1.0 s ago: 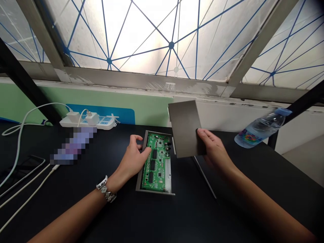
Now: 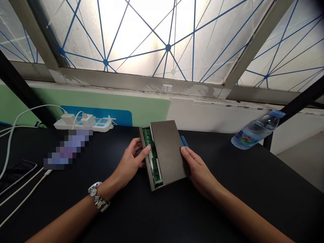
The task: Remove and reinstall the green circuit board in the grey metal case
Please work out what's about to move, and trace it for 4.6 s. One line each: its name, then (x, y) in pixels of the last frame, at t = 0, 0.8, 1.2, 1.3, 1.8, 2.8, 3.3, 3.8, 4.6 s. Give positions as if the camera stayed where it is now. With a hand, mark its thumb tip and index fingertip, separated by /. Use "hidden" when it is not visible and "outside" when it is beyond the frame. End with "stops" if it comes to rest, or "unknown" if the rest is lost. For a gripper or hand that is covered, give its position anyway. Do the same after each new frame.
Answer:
grey metal case cover: (170, 152) (164, 158) (163, 152) (165, 145) (155, 164) hidden hidden hidden hidden
grey metal case base with green circuit board: (151, 159) (149, 163) (145, 159) (147, 151) (156, 153) (156, 150) stops
blue-handled screwdriver: (184, 142) (184, 142) (184, 142) (184, 142) (184, 142) (184, 142) (194, 161) (191, 151) (210, 150)
left hand: (151, 145)/(149, 140) (153, 148)/(150, 141) (145, 141)/(147, 142) (139, 141)/(138, 146) (125, 151)/(124, 154) (146, 156)/(146, 160) (149, 154)/(151, 157) (151, 145)/(151, 149) (155, 150)/(156, 152)
right hand: (180, 147)/(173, 150) (174, 152)/(167, 154) (175, 167)/(169, 143) (178, 163)/(174, 141) (181, 170)/(165, 155) (173, 165)/(163, 158) (185, 158)/(192, 160) (186, 154)/(191, 159) (191, 150)/(189, 151)

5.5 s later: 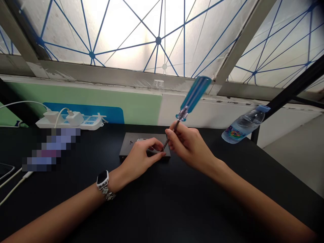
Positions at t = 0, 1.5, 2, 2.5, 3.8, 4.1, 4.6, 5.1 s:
blue-handled screwdriver: (184, 114) (170, 116) (168, 115) (169, 116) (168, 116) (166, 113) (173, 116) (172, 115)
left hand: (165, 152)/(164, 152) (166, 149)/(161, 148) (161, 147)/(166, 151) (159, 154)/(162, 148) (165, 146)/(160, 145) (162, 145)/(165, 146) (153, 155)/(159, 154) (153, 156)/(158, 155)
right hand: (166, 131)/(169, 139) (157, 137)/(169, 137) (161, 137)/(158, 136) (158, 135)/(168, 135) (156, 134)/(166, 135) (160, 134)/(156, 131) (159, 133)/(170, 134) (159, 134)/(164, 137)

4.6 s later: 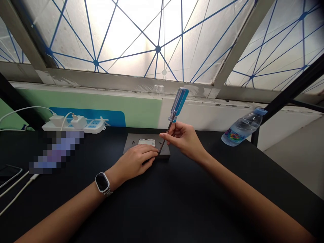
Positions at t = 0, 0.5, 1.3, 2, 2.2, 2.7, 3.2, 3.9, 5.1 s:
grey metal case base with green circuit board: (147, 145) (147, 145) (148, 145) (147, 145) (147, 146) (150, 154) (145, 163) stops
blue-handled screwdriver: (173, 120) (171, 120) (187, 111) (192, 143) (187, 147) (189, 149) (185, 143) (172, 113) (168, 114)
small dark screw: (159, 154) (159, 154) (159, 154) (159, 154) (159, 154) (159, 154) (159, 154) (159, 154) (158, 145)
left hand: (155, 157)/(160, 156) (154, 158)/(159, 157) (155, 158)/(160, 156) (156, 160)/(161, 156) (158, 160)/(164, 150) (164, 145)/(157, 136) (147, 148)/(153, 142) stops
right hand: (160, 136)/(170, 136) (160, 137)/(164, 139) (168, 126)/(173, 130) (185, 138)/(184, 145) (183, 140)/(181, 147) (183, 141)/(181, 148) (179, 139)/(179, 143) (162, 120)/(162, 122) (158, 128)/(161, 128)

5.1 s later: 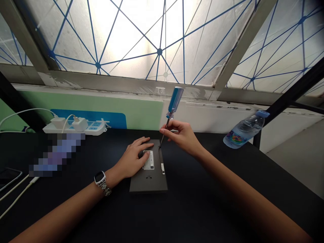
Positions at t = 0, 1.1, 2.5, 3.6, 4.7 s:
left hand: (150, 151)/(155, 144) (149, 151)/(155, 144) (150, 150)/(155, 144) (168, 141)/(170, 144) (170, 142)/(169, 145)
right hand: (160, 130)/(163, 130) (164, 124)/(161, 127) (161, 130)/(163, 131) (166, 129)/(159, 131) (164, 132)/(161, 134)

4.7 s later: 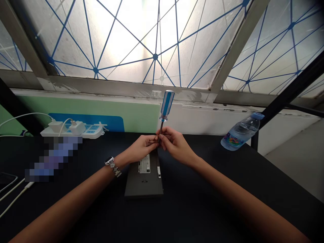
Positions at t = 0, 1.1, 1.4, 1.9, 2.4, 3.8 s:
blue-handled screwdriver: (163, 119) (162, 120) (166, 118) (162, 119) (163, 119) (172, 116)
left hand: (166, 145)/(165, 148) (163, 145)/(163, 151) (162, 145)/(164, 147) (163, 145)/(161, 146) (163, 146)/(161, 147) (160, 144)/(160, 143)

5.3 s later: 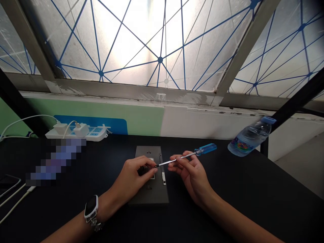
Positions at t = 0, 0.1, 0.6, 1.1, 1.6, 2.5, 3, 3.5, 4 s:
grey metal case cover: hidden hidden hidden hidden hidden hidden hidden (163, 157) (169, 198)
grey metal case base with green circuit board: (149, 175) (149, 175) (149, 175) (149, 175) (149, 175) (154, 176) (154, 177) (160, 166) (144, 198)
blue-handled screwdriver: (188, 156) (189, 156) (194, 153) (193, 153) (191, 152) (187, 162) (178, 150) stops
left hand: (156, 169)/(158, 169) (155, 168)/(158, 168) (154, 167)/(157, 167) (137, 159)/(140, 160) (120, 159)/(124, 156) (152, 174)/(138, 150) (152, 171)/(142, 149) (135, 158)/(135, 135) (151, 170)/(156, 158)
right hand: (178, 155)/(184, 155) (178, 155)/(185, 155) (179, 156)/(187, 154) (180, 155)/(187, 155) (180, 152)/(185, 153) (188, 163)/(190, 166) (163, 184)/(157, 164) (174, 172)/(172, 160) (173, 185)/(171, 184)

